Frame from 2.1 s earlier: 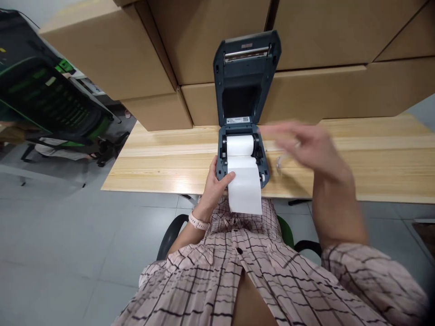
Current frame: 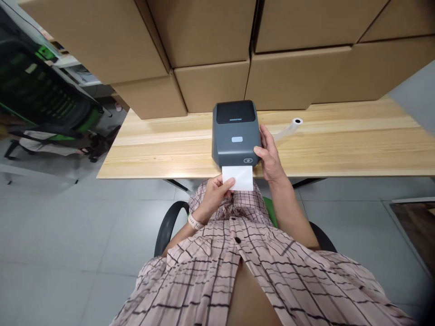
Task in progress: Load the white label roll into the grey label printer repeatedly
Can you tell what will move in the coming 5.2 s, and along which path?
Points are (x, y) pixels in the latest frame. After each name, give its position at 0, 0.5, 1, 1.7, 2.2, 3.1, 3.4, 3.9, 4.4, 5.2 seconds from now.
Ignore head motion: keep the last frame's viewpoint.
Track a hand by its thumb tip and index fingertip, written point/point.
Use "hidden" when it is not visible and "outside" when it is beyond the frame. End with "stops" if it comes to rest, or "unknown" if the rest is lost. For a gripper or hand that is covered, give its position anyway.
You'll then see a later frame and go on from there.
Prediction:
grey label printer: (236, 135) (235, 131) (236, 133) (235, 128) (235, 104) (235, 107) stops
large white label roll: hidden hidden hidden hidden (232, 121) (231, 127) (233, 129) (287, 90) (263, 108) (263, 108)
small white paper roll: (295, 126) (295, 126) (295, 126) (295, 126) (295, 126) (295, 126) (295, 126) (295, 126) (295, 126) (272, 146)
left hand: (239, 176)/(233, 186) (235, 175)/(229, 186) (210, 156)/(205, 141) (209, 157)/(211, 137) (208, 105)/(208, 91) (218, 136)/(216, 123) stops
right hand: (254, 145)/(259, 121) (240, 145)/(235, 144) (258, 153)/(259, 134) (269, 152)/(261, 133) (271, 60)/(268, 29) (230, 131)/(224, 119) (230, 138)/(219, 119) (279, 101)/(285, 63) (285, 108)/(286, 92) (266, 140)/(245, 126)

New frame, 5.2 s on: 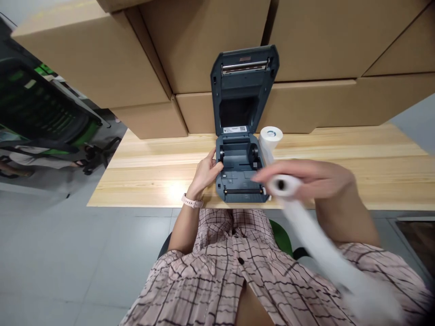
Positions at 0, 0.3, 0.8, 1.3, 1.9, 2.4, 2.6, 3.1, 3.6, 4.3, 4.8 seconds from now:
grey label printer: (239, 136) (240, 135) (239, 135) (238, 135) (239, 135) (239, 135) (239, 135) (239, 135) (239, 134) (245, 149) (242, 164)
small white paper roll: (284, 187) (239, 168) stops
left hand: (221, 165)/(219, 147) (221, 164)/(218, 147) (223, 163)/(218, 147) (223, 162)/(217, 147) (224, 161)/(217, 148) (226, 159)/(215, 143) (227, 158)/(216, 141) (229, 158)/(218, 139) (228, 159)/(216, 142) (239, 193)/(211, 164) (232, 180)/(213, 157)
right hand: (280, 186)/(252, 160) (231, 169)/(219, 154) (235, 172)/(222, 162) (239, 183)/(231, 172) (237, 198)/(228, 181) (250, 196)/(226, 190) (244, 199)/(220, 192) (243, 202)/(220, 195) (238, 213)/(219, 199) (303, 98)/(264, 98) (261, 182)/(249, 167)

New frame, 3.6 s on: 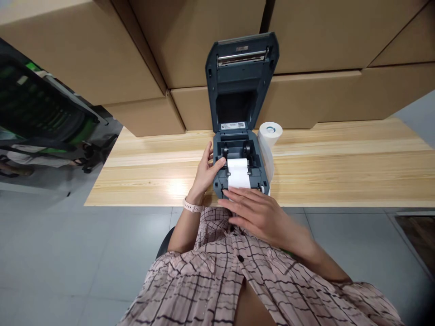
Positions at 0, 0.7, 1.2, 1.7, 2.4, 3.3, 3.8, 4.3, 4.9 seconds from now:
grey label printer: (237, 131) (242, 147) (239, 163) (239, 164) (238, 163) (239, 143) (238, 133) stops
small white paper roll: (237, 164) (237, 165) (237, 165) (237, 165) (237, 165) (237, 165) (236, 164) (253, 163) (288, 167)
left hand: (226, 157)/(213, 140) (237, 192)/(208, 162) (229, 179)/(210, 155) (213, 199)/(219, 201) (245, 212)/(242, 223) (221, 161)/(215, 152) (226, 161)/(216, 147) unknown
right hand: (235, 213)/(216, 199) (303, 92)/(261, 92) (259, 181)/(246, 165) (261, 179)/(245, 169) (247, 183)/(238, 174) (273, 102)/(276, 46) (233, 156)/(232, 161) (255, 168)/(242, 156) (291, 159)/(283, 142)

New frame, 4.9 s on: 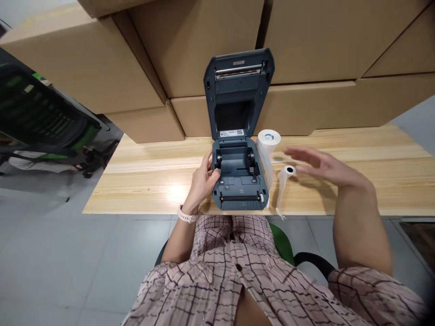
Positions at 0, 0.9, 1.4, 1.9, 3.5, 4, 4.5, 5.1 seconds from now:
grey label printer: (237, 140) (236, 135) (235, 138) (236, 139) (235, 141) (237, 171) (238, 168) (238, 173)
large white label roll: (268, 143) (237, 161) (233, 162) (236, 162) (235, 163) hidden hidden hidden
left hand: (219, 170)/(213, 147) (217, 169)/(210, 147) (217, 169)/(211, 148) (217, 168)/(214, 152) (228, 187)/(212, 166) (193, 187)/(188, 171) (225, 184)/(208, 164) (246, 230)/(245, 231)
right hand: (290, 166)/(282, 149) (234, 174)/(227, 156) (229, 179)/(221, 161) (228, 218)/(223, 191) (289, 45)/(294, 7) (281, 207)/(260, 176) (260, 202)/(248, 195) (266, 200)/(247, 194)

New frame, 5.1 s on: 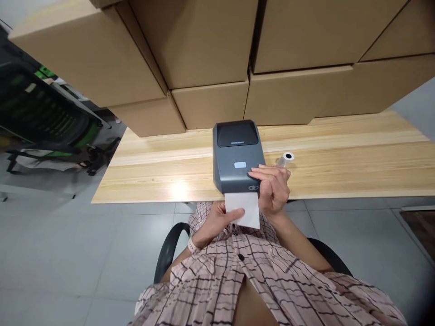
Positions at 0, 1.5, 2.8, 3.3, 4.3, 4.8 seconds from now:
grey label printer: (237, 157) (241, 146) (235, 128) stops
large white label roll: hidden hidden (239, 144) (268, 126) (267, 130) (267, 130)
small white paper roll: (285, 160) (285, 160) (285, 160) (298, 161) (340, 162) (233, 158)
left hand: (245, 210)/(245, 214) (198, 162)/(208, 140) (217, 157)/(220, 143) (217, 159)/(219, 142) (217, 159)/(219, 140) (217, 157)/(216, 141)
right hand: (264, 181)/(246, 176) (281, 164)/(274, 130) (245, 158)/(220, 128) (264, 133)/(264, 103) (344, 176)/(296, 168) (229, 164)/(221, 157)

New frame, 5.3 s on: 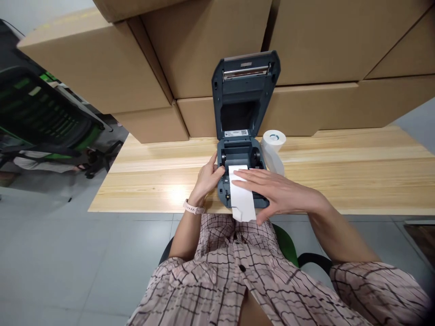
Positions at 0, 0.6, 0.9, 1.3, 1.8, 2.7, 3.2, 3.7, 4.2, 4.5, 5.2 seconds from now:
grey label printer: (241, 139) (240, 140) (240, 140) (241, 139) (242, 140) (245, 170) (244, 172) (243, 169) (247, 164) (243, 143) (241, 140)
left hand: (223, 168)/(220, 151) (225, 166)/(219, 150) (228, 165)/(220, 143) (230, 167)/(220, 145) (247, 218)/(254, 204) (237, 182)/(219, 161) (248, 215)/(254, 222) unknown
right hand: (253, 223)/(231, 183) (252, 200)/(234, 194) (254, 202)/(235, 196) (252, 219)/(237, 205) (297, 47)/(269, 49) (267, 187)/(263, 179) (271, 187)/(257, 182) (251, 187)/(241, 181) (281, 178)/(289, 141) (271, 116)/(282, 78) (234, 167)/(231, 172)

